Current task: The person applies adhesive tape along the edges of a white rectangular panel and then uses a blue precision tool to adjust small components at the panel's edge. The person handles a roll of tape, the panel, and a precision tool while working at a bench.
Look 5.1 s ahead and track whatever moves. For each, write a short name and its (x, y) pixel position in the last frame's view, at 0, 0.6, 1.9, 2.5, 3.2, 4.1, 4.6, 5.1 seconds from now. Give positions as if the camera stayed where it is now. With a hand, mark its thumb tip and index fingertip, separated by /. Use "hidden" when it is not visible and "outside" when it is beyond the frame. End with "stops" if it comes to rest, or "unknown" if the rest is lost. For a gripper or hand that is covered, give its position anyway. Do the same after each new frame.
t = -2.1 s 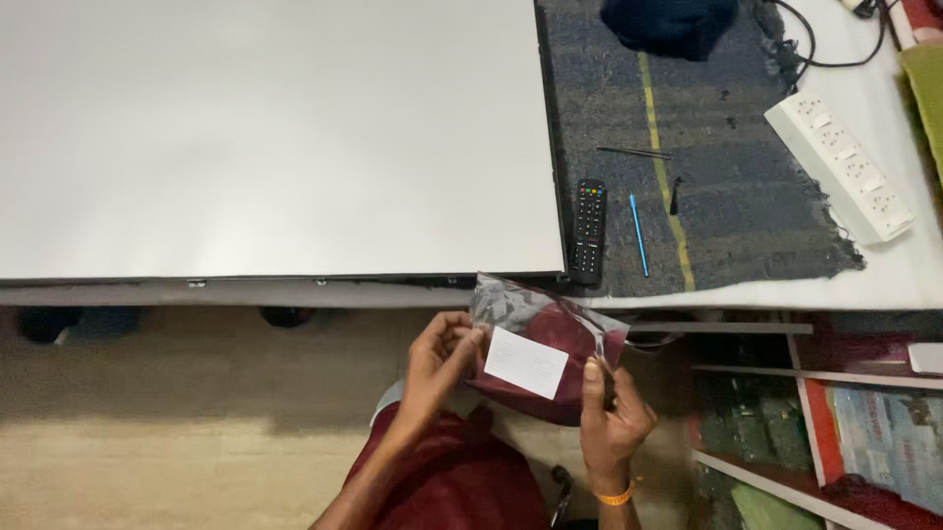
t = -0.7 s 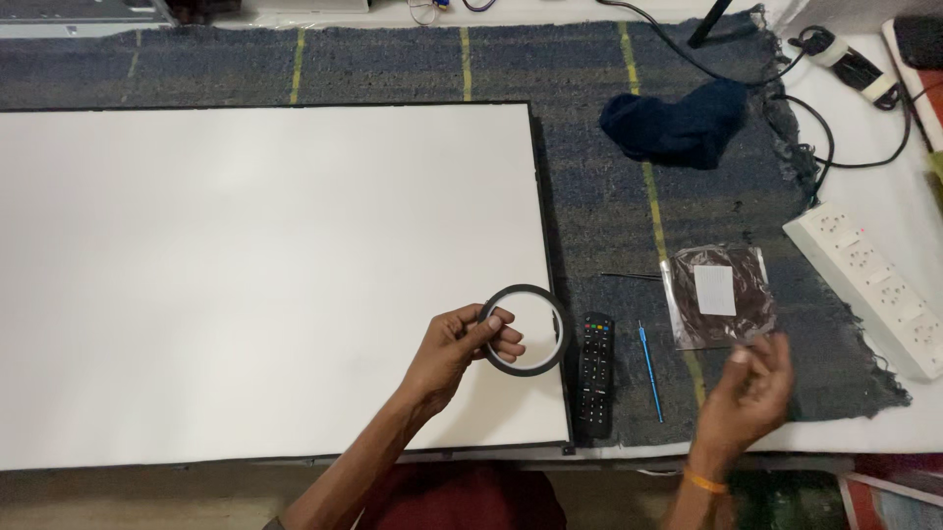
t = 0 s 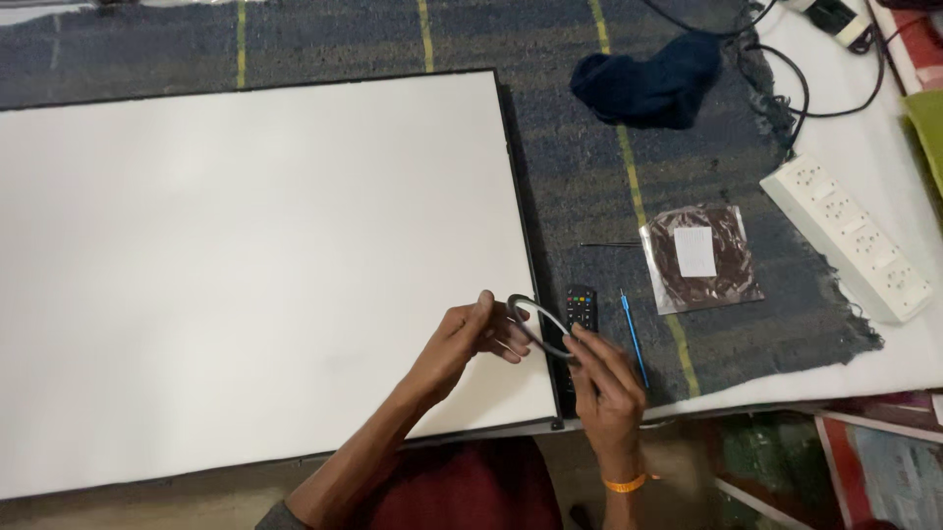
roll of thin black tape: (541, 325) (575, 333) (534, 249) (512, 110) (510, 118) (513, 154) stops
left hand: (495, 307)/(521, 329) (520, 321)/(528, 322) (494, 191)/(495, 187) (497, 44)/(490, 71) (499, 64)/(489, 72) stops
right hand: (576, 361)/(572, 339) (622, 360)/(595, 340) (509, 219)/(511, 211) (490, 89)/(493, 73) (500, 78)/(502, 74) (504, 130)/(503, 128) (503, 134)/(504, 129) (504, 135)/(505, 136)

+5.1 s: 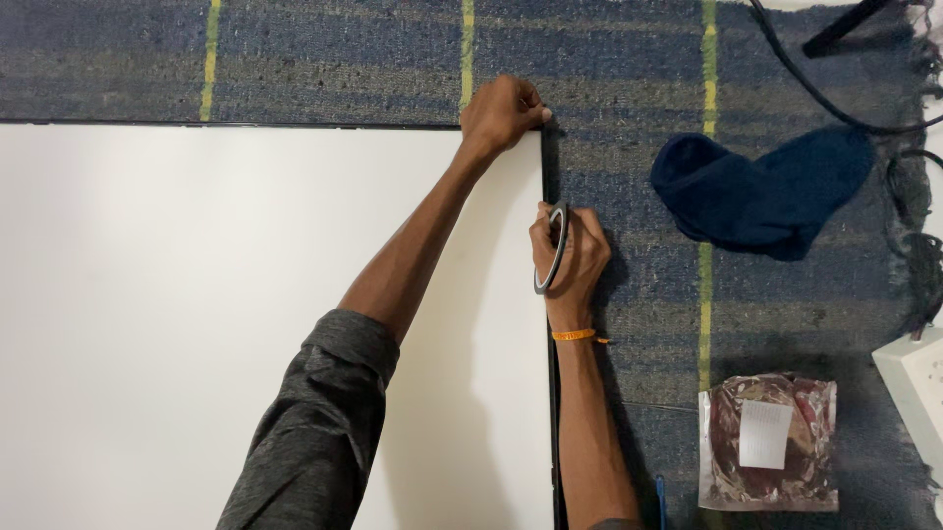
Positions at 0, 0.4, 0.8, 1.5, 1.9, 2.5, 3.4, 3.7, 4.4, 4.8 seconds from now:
roll of thin black tape: (551, 249) (545, 245) (544, 245) (545, 246) (563, 265) (558, 484) (559, 489) (554, 489) (551, 479) (548, 469)
left hand: (553, 112)/(542, 114) (531, 125)/(548, 116) (511, 135)/(549, 138) (524, 192)/(540, 193) (516, 192)/(544, 197) (524, 188)/(549, 193) (522, 187)/(543, 191) (520, 188)/(540, 191) (523, 331)/(537, 321) (517, 397)/(539, 390)
right hand: (545, 214)/(547, 214) (543, 210)/(546, 217) (543, 210)/(547, 215) (544, 212)/(547, 224) (557, 227)/(556, 220) (551, 413)/(553, 398) (552, 425)/(552, 413) (549, 425)/(550, 413) (547, 416)/(548, 408) (547, 413)/(549, 404)

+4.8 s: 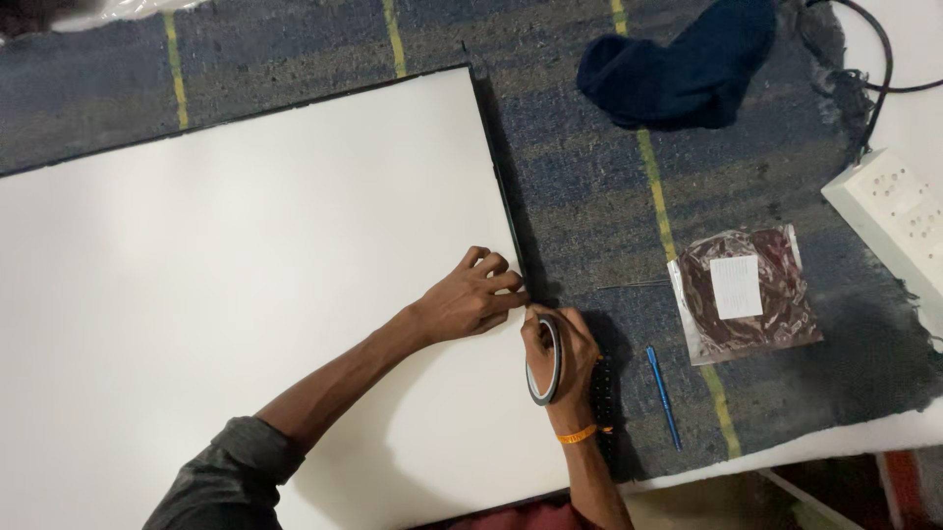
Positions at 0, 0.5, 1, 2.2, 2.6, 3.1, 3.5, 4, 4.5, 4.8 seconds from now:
roll of thin black tape: (545, 361) (570, 486) outside outside outside outside outside stops
left hand: (510, 312)/(526, 301) (503, 298)/(525, 287) (505, 292)/(521, 286) (499, 293)/(517, 286) (507, 322)/(522, 308) (534, 464)/(543, 455) (533, 457)/(556, 449) (537, 457)/(557, 448) (543, 482)/(557, 473) (546, 488)/(566, 475)
right hand: (534, 312)/(534, 306) (564, 441)/(571, 416) (566, 482)/(568, 461) (563, 472)/(565, 456) (562, 472)/(564, 456) (559, 472)/(565, 458) (573, 528)/(579, 502) stops

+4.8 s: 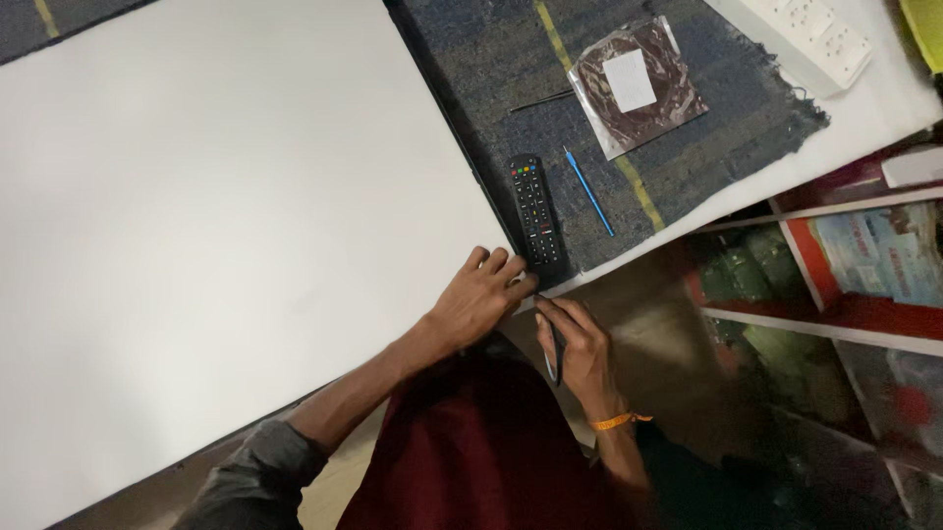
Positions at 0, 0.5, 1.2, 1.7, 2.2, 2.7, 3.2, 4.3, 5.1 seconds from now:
roll of thin black tape: (551, 350) (551, 343) (544, 330) (547, 345) (555, 335) (561, 334) (550, 330) (443, 427) outside
blue precision knife: (588, 190) (588, 190) (572, 163) (612, 278) (609, 285) (600, 274) (604, 264) (447, 332) outside
left hand: (515, 302)/(528, 283) (536, 314)/(529, 298) (528, 290)/(535, 295) (526, 303)/(527, 306) (530, 298)/(532, 302) (534, 297)/(536, 299) (525, 297)/(528, 301) (394, 420)/(402, 417) outside
right hand: (541, 318)/(539, 297) (552, 326)/(542, 306) (564, 165)/(570, 146) (591, 274)/(580, 258) (559, 283)/(551, 272) (553, 281)/(547, 273) (555, 283)/(551, 274) (437, 327)/(421, 312) outside

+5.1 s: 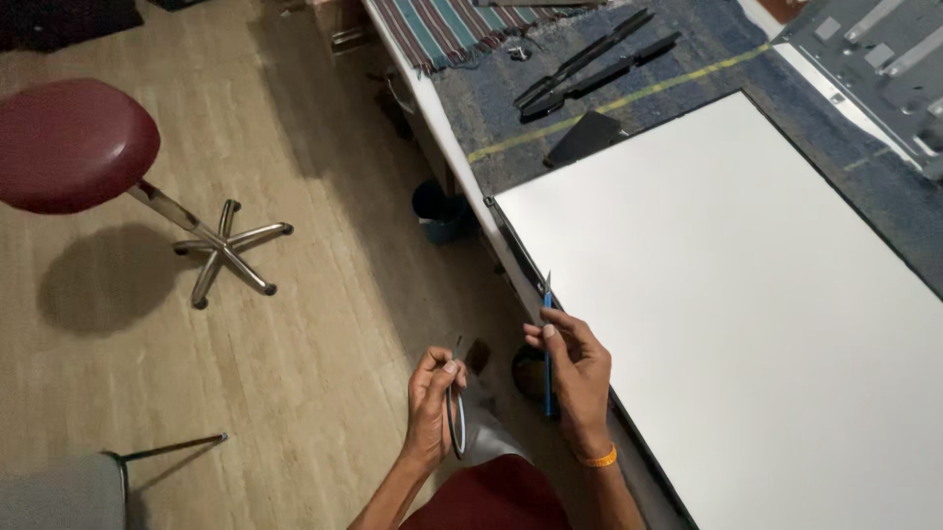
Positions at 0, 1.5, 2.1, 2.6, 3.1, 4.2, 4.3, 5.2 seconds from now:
roll of thin black tape: (457, 415) (564, 190) (652, 167) (695, 158) (706, 162) (680, 156) stops
blue precision knife: (548, 350) (539, 157) stops
left hand: (452, 365)/(451, 364) (608, 174)/(612, 183) (688, 134)/(697, 144) (738, 119)/(739, 124) (750, 137)/(739, 149) (748, 147)/(742, 152) (748, 147)/(742, 152) (727, 153)/(717, 158)
right hand: (547, 329)/(541, 312) (580, 169)/(613, 156) (682, 144)/(691, 144) (721, 142)/(724, 142) (726, 143)/(730, 144) (703, 144)/(712, 143) stops

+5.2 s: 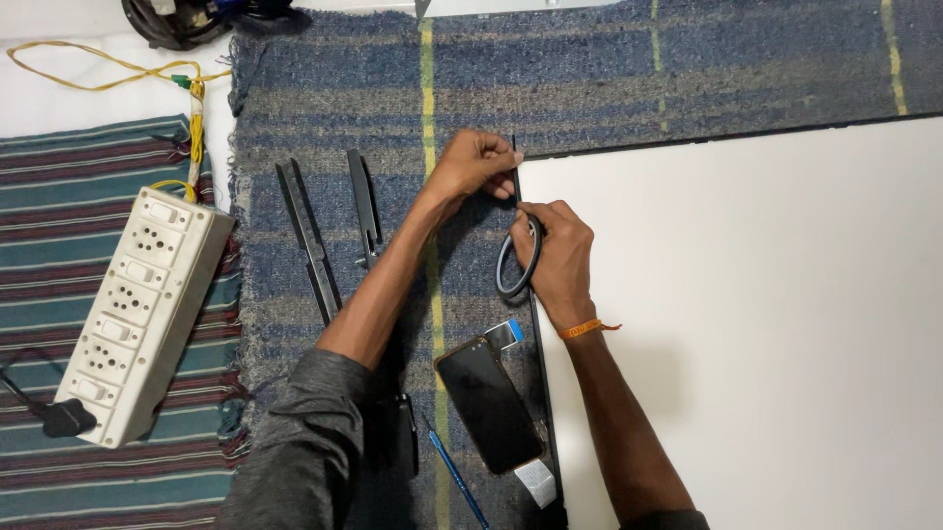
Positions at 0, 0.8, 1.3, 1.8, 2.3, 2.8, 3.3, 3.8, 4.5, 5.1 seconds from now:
roll of thin black tape: (517, 258) (519, 255) (519, 256) (519, 257) (525, 271) (561, 495) (548, 500) (547, 497) (549, 499) (547, 491)
left hand: (519, 154)/(515, 164) (498, 176)/(517, 161) (511, 154)/(527, 155) (527, 157)/(527, 168) (528, 194)/(529, 197) (524, 184)/(529, 189) (503, 187)/(519, 183) (503, 183)/(519, 183) (505, 182)/(521, 182) (523, 183)/(523, 188)
right hand: (520, 215)/(522, 203) (520, 216)/(521, 203) (519, 218)/(521, 205) (520, 218)/(522, 205) (525, 233)/(528, 215) (555, 434)/(559, 409) (541, 449)/(547, 421) (540, 447)/(545, 420) stops

